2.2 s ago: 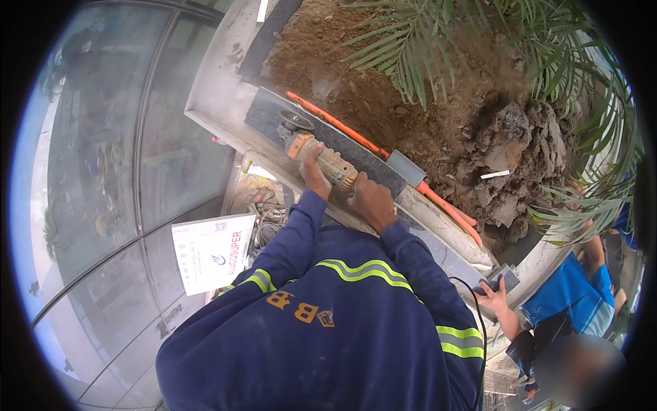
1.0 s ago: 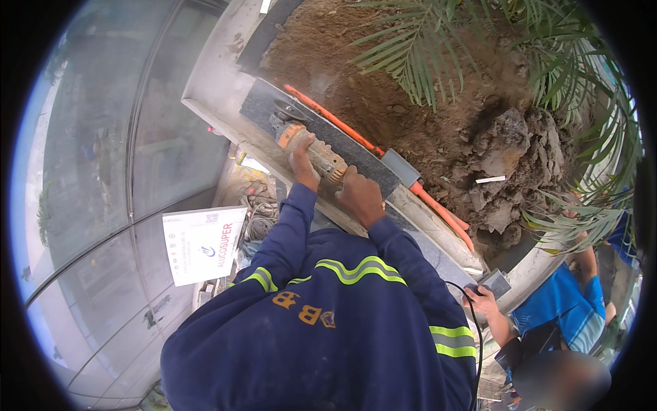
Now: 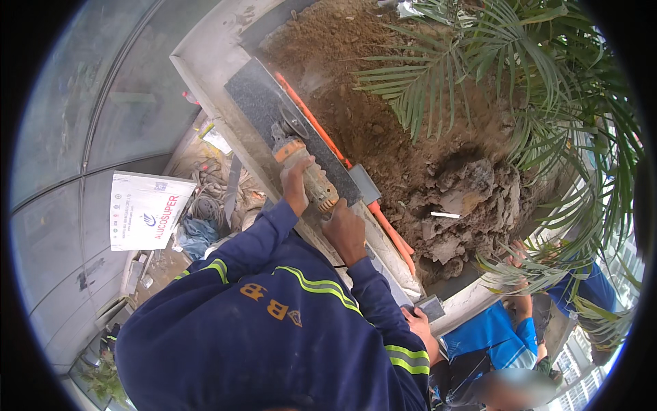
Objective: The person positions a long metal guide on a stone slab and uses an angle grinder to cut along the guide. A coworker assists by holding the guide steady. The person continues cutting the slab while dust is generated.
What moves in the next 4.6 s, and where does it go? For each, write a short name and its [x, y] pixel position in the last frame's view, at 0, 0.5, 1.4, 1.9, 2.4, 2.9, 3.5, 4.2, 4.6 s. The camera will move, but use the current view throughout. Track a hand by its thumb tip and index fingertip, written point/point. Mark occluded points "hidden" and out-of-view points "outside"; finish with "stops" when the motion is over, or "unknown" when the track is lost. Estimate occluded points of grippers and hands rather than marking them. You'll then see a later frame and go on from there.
orange angle grinder: [308, 175] [297, 155] [311, 177] [297, 154] [316, 180] [323, 190] [326, 192] [333, 202] [317, 178]
left hand: [309, 157]/[310, 159] [298, 139]/[297, 142] [312, 161]/[312, 160] [299, 137]/[300, 141] [318, 164]/[317, 166] [326, 173]/[325, 172] [331, 188]/[327, 178] [335, 192]/[335, 188] [325, 169]/[325, 168]
right hand: [323, 214]/[338, 211] [313, 200]/[328, 192] [329, 218]/[342, 212] [319, 198]/[329, 191] [334, 224]/[347, 216] [339, 233]/[353, 225] [338, 237]/[353, 228] [347, 247]/[361, 238] [338, 224]/[350, 214]

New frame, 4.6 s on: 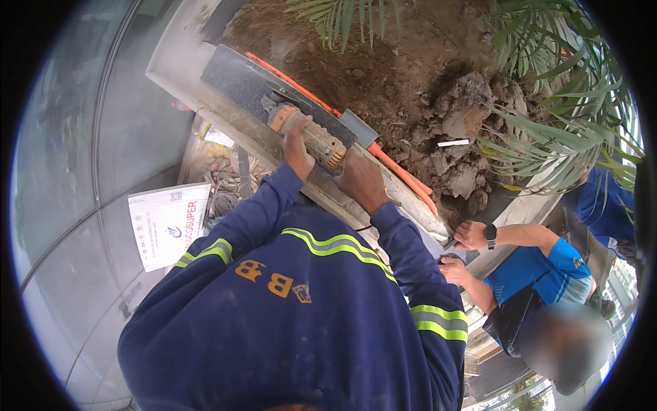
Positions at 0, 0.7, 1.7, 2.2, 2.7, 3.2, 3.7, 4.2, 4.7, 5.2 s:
orange angle grinder: [308, 135] [317, 141] [344, 164] [356, 177] [369, 189] [357, 172] [305, 130] [319, 143] [325, 151] [335, 157]
left hand: [312, 122]/[313, 122] [319, 133]/[321, 129] [348, 182]/[350, 149] [365, 187]/[361, 161] [377, 187]/[377, 175] [361, 173]/[359, 155] [305, 144]/[308, 114] [325, 146]/[321, 128] [335, 168]/[329, 133] [341, 173]/[337, 139]
right hand: [341, 175]/[352, 163] [348, 181]/[359, 170] [373, 209]/[385, 198] [384, 224]/[395, 212] [395, 237]/[407, 225] [388, 218]/[397, 206] [340, 171]/[349, 161] [351, 186]/[362, 176] [360, 196]/[369, 184] [368, 202]/[376, 190]

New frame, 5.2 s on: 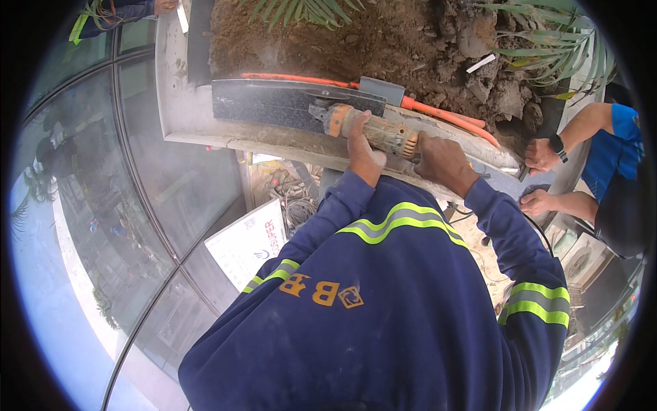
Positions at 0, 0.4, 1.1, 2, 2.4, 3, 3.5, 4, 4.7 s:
orange angle grinder: [371, 128] [381, 132] [423, 146] [321, 114] [302, 112] stops
left hand: [383, 141]/[364, 111] [394, 133]/[384, 119] [436, 161]/[425, 130] [323, 109]/[311, 100] [294, 100]/[296, 102] stops
right hand: [423, 160]/[426, 144] [434, 162]/[438, 150] [470, 183]/[474, 167] [373, 134]/[377, 119] [352, 129]/[355, 118] stops

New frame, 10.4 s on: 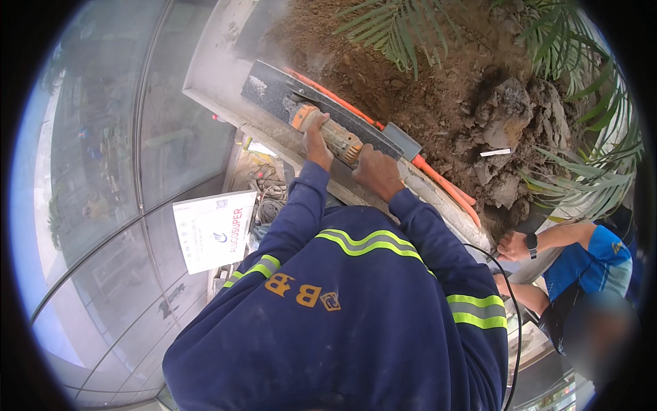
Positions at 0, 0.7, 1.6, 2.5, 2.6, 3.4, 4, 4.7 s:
orange angle grinder: [327, 132] [328, 131] [332, 134] [335, 138] [335, 138] [337, 136] [338, 138] [340, 141]
left hand: [326, 117]/[325, 116] [326, 116]/[325, 117] [327, 117]/[326, 116] [330, 122]/[330, 120] [330, 123]/[330, 121] [334, 120]/[332, 119] [333, 121]/[332, 120] [339, 124]/[337, 123]
right hand: [362, 167]/[369, 159] [361, 168]/[369, 159] [365, 168]/[372, 161] [369, 173]/[376, 166] [369, 173]/[376, 166] [370, 170]/[377, 165] [373, 173]/[379, 166] [374, 176]/[380, 168]

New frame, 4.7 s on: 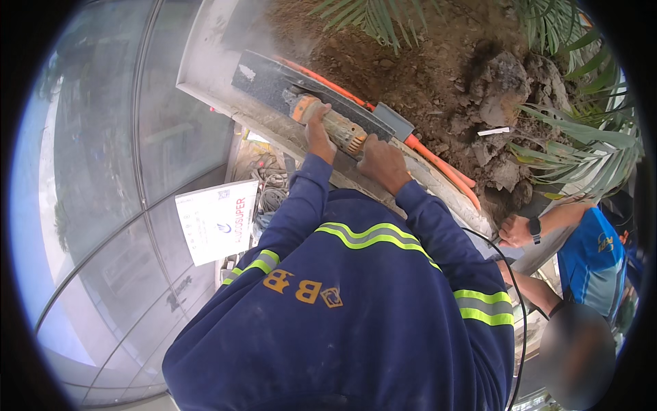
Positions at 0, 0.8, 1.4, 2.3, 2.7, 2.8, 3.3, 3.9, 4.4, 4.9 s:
orange angle grinder: [330, 123] [333, 125] [335, 125] [336, 125] [339, 127] [337, 125] [339, 129] stops
left hand: [327, 107]/[326, 106] [330, 108]/[329, 109] [330, 110]/[329, 109] [332, 110]/[332, 112] [333, 109]/[333, 110] [332, 109]/[333, 110] [333, 113]/[333, 112] [338, 113]/[338, 115] stops
right hand: [366, 158]/[372, 149] [369, 160]/[378, 151] [372, 161]/[382, 154] [371, 158]/[380, 151] [375, 160]/[383, 153] [373, 159]/[381, 152] [375, 161]/[383, 153] [380, 165]/[386, 157] stops

